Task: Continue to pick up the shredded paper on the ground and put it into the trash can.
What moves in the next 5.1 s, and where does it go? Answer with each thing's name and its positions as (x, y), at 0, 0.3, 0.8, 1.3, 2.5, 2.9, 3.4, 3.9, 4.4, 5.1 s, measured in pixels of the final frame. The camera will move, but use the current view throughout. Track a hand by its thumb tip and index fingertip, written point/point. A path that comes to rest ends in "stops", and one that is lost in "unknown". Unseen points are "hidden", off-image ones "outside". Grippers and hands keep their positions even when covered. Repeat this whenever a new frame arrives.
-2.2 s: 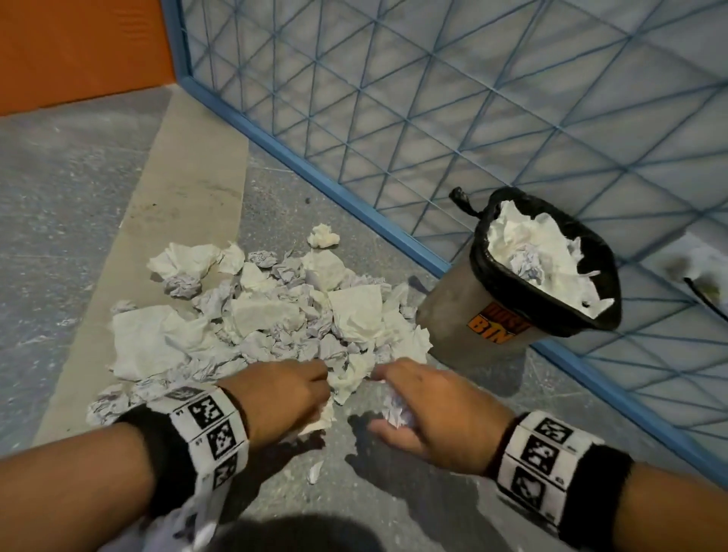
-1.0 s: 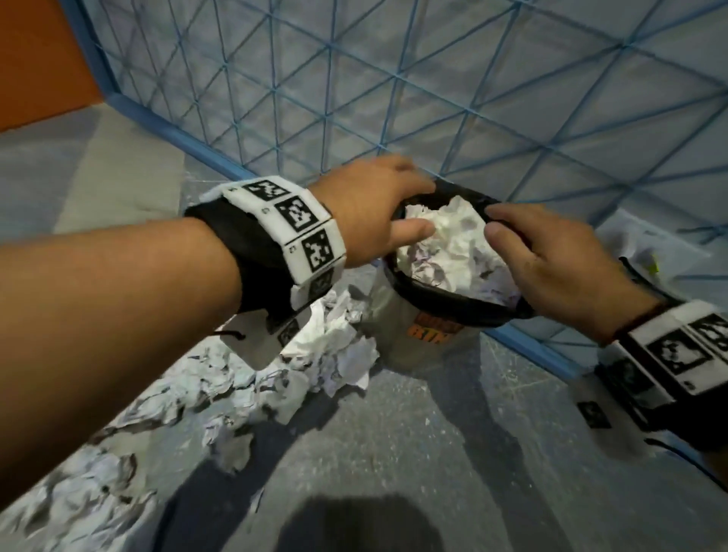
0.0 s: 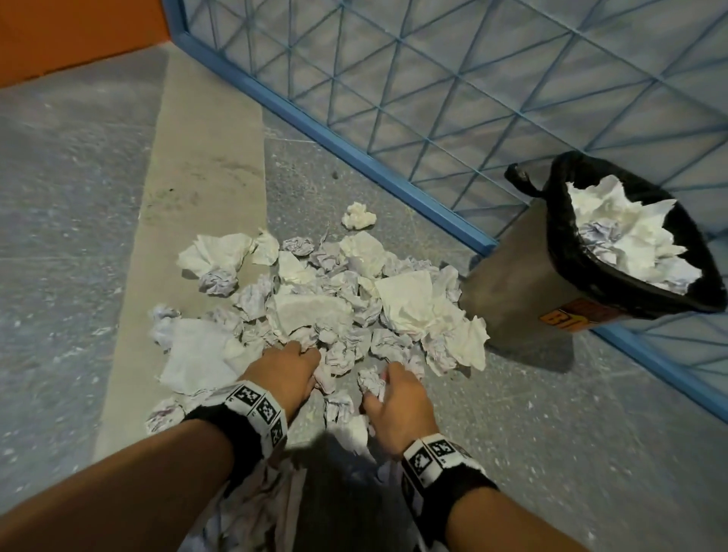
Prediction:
grayish crumpled paper wad: (303, 340) (316, 354) (726, 128) (727, 169) hidden hidden hidden hidden hidden hidden
grayish crumpled paper wad: (373, 382) (419, 380) outside (601, 208) (601, 208) hidden hidden hidden hidden hidden
white crumpled paper scrap: (347, 423) (347, 423) (347, 423) (347, 423) (343, 414) (610, 159) hidden hidden hidden hidden
grayish crumpled paper ball: hidden hidden hidden hidden (408, 367) outside hidden hidden hidden hidden
bunch of cream torn paper: (461, 341) (461, 341) (461, 341) (461, 341) (461, 341) (461, 341) (461, 341) (461, 341) (461, 341) (439, 331)
left hand: (314, 374)/(309, 360) (318, 378)/(321, 365) (700, 131)/(664, 132) (663, 128)/(654, 117) (359, 398)/(360, 381) (667, 170)/(646, 135) (589, 260)/(578, 249) (654, 159)/(621, 150) (483, 215)/(472, 191) (411, 342)/(414, 317)
right hand: (368, 390)/(380, 376) (412, 387)/(423, 372) outside outside (419, 382)/(416, 383) outside (636, 264)/(622, 267) (672, 264)/(666, 296) (669, 237)/(687, 226) (433, 354)/(446, 317)

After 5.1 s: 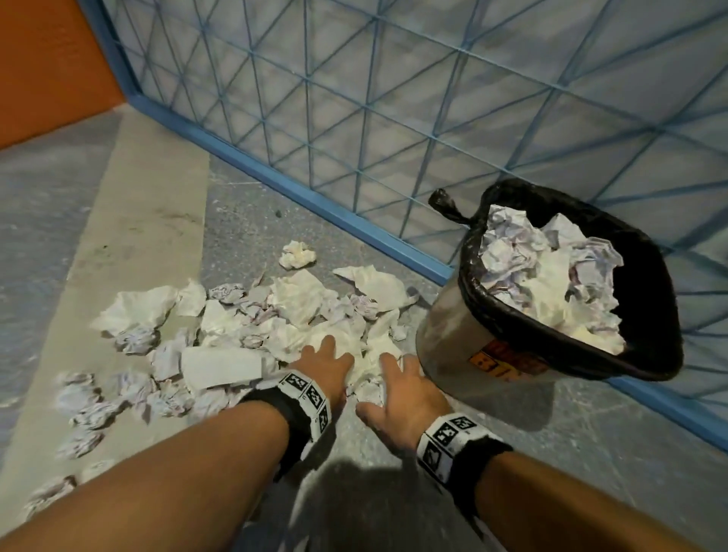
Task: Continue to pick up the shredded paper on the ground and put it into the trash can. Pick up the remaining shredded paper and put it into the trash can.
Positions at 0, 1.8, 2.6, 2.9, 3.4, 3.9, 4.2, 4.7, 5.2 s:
large white crumpled paper sheet: (336, 339) (584, 244) (547, 264) (547, 264) (547, 264) (547, 264) (547, 264) hidden hidden
bunch of cream torn paper: (375, 376) (571, 291) (620, 276) (620, 276) hidden hidden hidden hidden hidden
white crumpled paper piece: hidden hidden (260, 339) (277, 375) (409, 153) (609, 236) (524, 271) hidden hidden
small crumpled paper wad: hidden hidden (353, 338) (343, 366) (530, 248) (619, 279) hidden hidden hidden
small white crumpled paper: hidden hidden hidden hidden hidden hidden hidden (221, 511) (227, 487)
left hand: (339, 392)/(347, 362) (577, 239)/(553, 246) (284, 392)/(284, 360) (275, 391)/(277, 388) (443, 177)/(453, 169) (614, 237)/(602, 208) (442, 215)/(431, 200) outside/(128, 551) outside/(158, 550)
right hand: (361, 406)/(382, 360) (595, 279)/(577, 266) (336, 352)/(355, 320) (339, 369)/(343, 360) (490, 260)/(498, 242) (580, 303)/(595, 239) (599, 267)/(663, 166) outside/(217, 470) (200, 537)/(211, 540)

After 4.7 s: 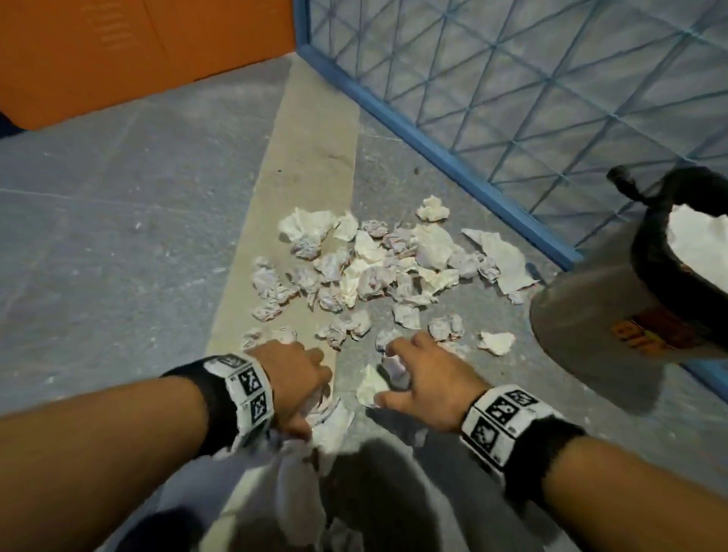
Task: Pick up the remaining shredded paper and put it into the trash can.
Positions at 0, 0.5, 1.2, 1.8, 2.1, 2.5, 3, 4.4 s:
white torn paper scrap: (320, 407) (330, 403) outside outside hidden hidden hidden hidden
small white crumpled paper: (381, 381) (370, 373) outside outside hidden hidden hidden hidden
bunch of white paper scraps: hidden hidden hidden hidden (341, 424) (310, 431) (297, 422) outside
pale crumpled paper wad: hidden hidden hidden hidden hidden (342, 420) (341, 422) outside
left hand: (312, 436)/(316, 386) (320, 403)/(324, 398) outside (654, 213)/(650, 206) (374, 311)/(374, 299) (288, 454)/(309, 420) (302, 416)/(307, 405) outside
right hand: (375, 399)/(386, 350) (361, 396)/(363, 403) outside outside (436, 346)/(427, 331) (335, 447)/(342, 399) (333, 428)/(339, 418) outside

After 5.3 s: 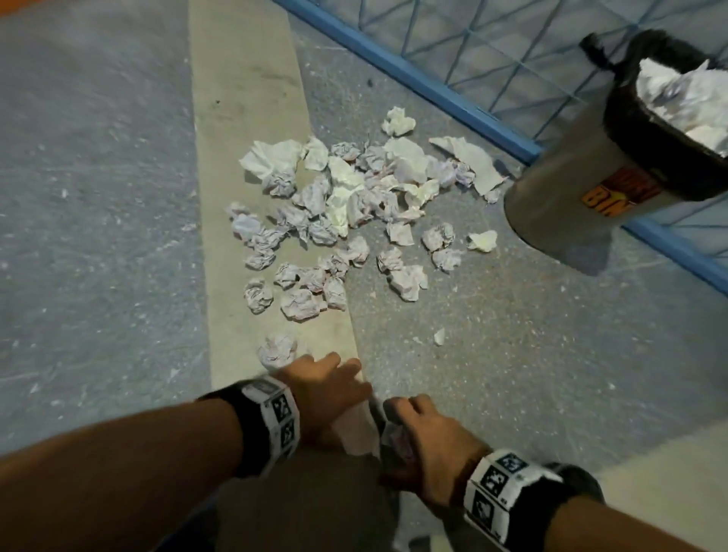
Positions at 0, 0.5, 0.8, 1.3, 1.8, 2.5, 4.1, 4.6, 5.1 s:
flat white paper scrap: (356, 429) (343, 362) (396, 309) (521, 182) (706, 102) outside hidden hidden hidden
lavender crumpled paper ball: (396, 438) (439, 342) (435, 323) (686, 79) (709, 129) (725, 73) hidden hidden hidden
gray crumpled paper ball: (258, 296) (258, 296) (258, 296) (258, 296) (258, 296) (258, 296) (526, 36) hidden hidden
bunch of crumpled paper balls: (407, 280) (407, 280) (407, 280) (407, 280) (407, 280) (407, 280) (650, 98) (672, 151) hidden
left hand: (338, 450)/(353, 401) (326, 356)/(332, 347) (299, 361)/(300, 349) (538, 191)/(498, 196) (680, 113)/(667, 103) outside (525, 86)/(531, 69) (690, 117)/(681, 108) (653, 145)/(637, 141)
right hand: (376, 478)/(384, 414) (424, 352)/(446, 327) (429, 331)/(439, 332) (641, 87)/(652, 91) (692, 137)/(692, 140) outside (645, 93)/(660, 73) (687, 156)/(689, 149) (704, 142)/(681, 146)

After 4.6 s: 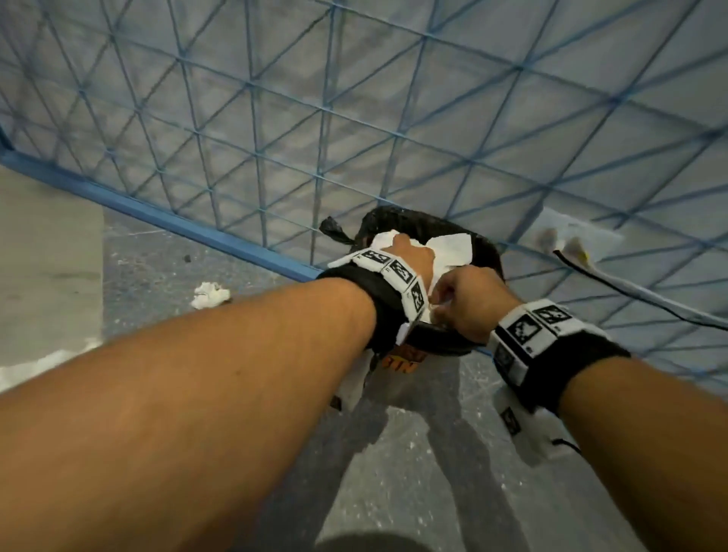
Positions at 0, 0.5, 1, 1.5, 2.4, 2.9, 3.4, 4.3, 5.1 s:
gray crumpled paper ball: hidden hidden outside outside outside (430, 294) hidden hidden hidden
lavender crumpled paper scrap: hidden hidden outside outside (95, 508) (452, 308) hidden hidden hidden
pair of lavender paper wads: (257, 440) (257, 440) (257, 440) (257, 440) (257, 440) (257, 440) (257, 440) (252, 439) (273, 460)
left hand: (420, 282)/(419, 270) (413, 303)/(405, 296) (238, 268)/(240, 244) outside (40, 469)/(64, 436) (413, 288)/(422, 273) (428, 282)/(432, 278) (125, 494)/(142, 460) (184, 440)/(191, 430)
right hand: (437, 314)/(436, 307) (439, 304)/(430, 303) (377, 285)/(375, 274) outside/(59, 512) (98, 528)/(118, 469) (443, 314)/(453, 306) (434, 315)/(438, 300) (225, 479)/(236, 401) (253, 483)/(246, 460)

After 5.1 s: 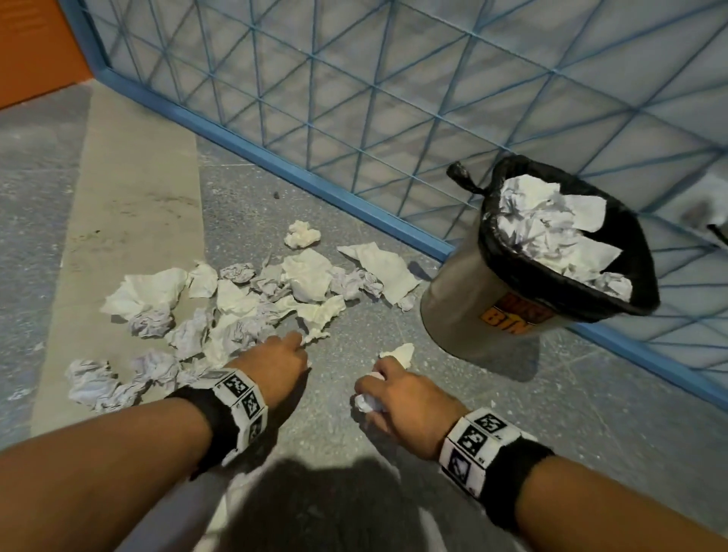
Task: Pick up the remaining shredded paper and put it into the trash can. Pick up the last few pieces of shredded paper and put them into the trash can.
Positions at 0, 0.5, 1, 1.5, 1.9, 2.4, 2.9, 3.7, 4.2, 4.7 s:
pale folded paper scrap: (303, 362) (632, 157) hidden hidden hidden hidden hidden hidden hidden hidden
pair of lavender paper wads: (369, 396) (619, 223) (560, 245) hidden hidden hidden hidden hidden hidden hidden
cream crumpled paper strip: (320, 313) hidden hidden hidden (335, 305) (438, 225) (584, 231) hidden hidden hidden
small cream paper scrap: (398, 355) (398, 355) (398, 355) (398, 355) (378, 353) (467, 306) (576, 260) hidden hidden hidden
bunch of grayish crumpled paper: (100, 385) (100, 385) (100, 385) (100, 385) (100, 385) (100, 385) (100, 385) (100, 385) (81, 388) (134, 376)
lavender crumpled paper wad: hidden hidden hidden hidden hidden hidden hidden hidden (174, 386) (211, 405)
left hand: (293, 365)/(295, 357) (632, 148)/(610, 145) (553, 249)/(541, 235) (379, 246)/(368, 234) (332, 337)/(339, 320) (449, 244)/(429, 238) (572, 251)/(568, 231) (263, 243)/(260, 243) (112, 457)/(130, 398) (114, 404)/(127, 380)
right hand: (369, 412)/(357, 390) (606, 234)/(620, 207) (570, 261)/(577, 246) (440, 323)/(439, 304) (375, 363)/(379, 349) (454, 321)/(443, 308) (585, 249)/(590, 266) (306, 268)/(309, 264) (171, 406)/(183, 375) (201, 414)/(200, 395)

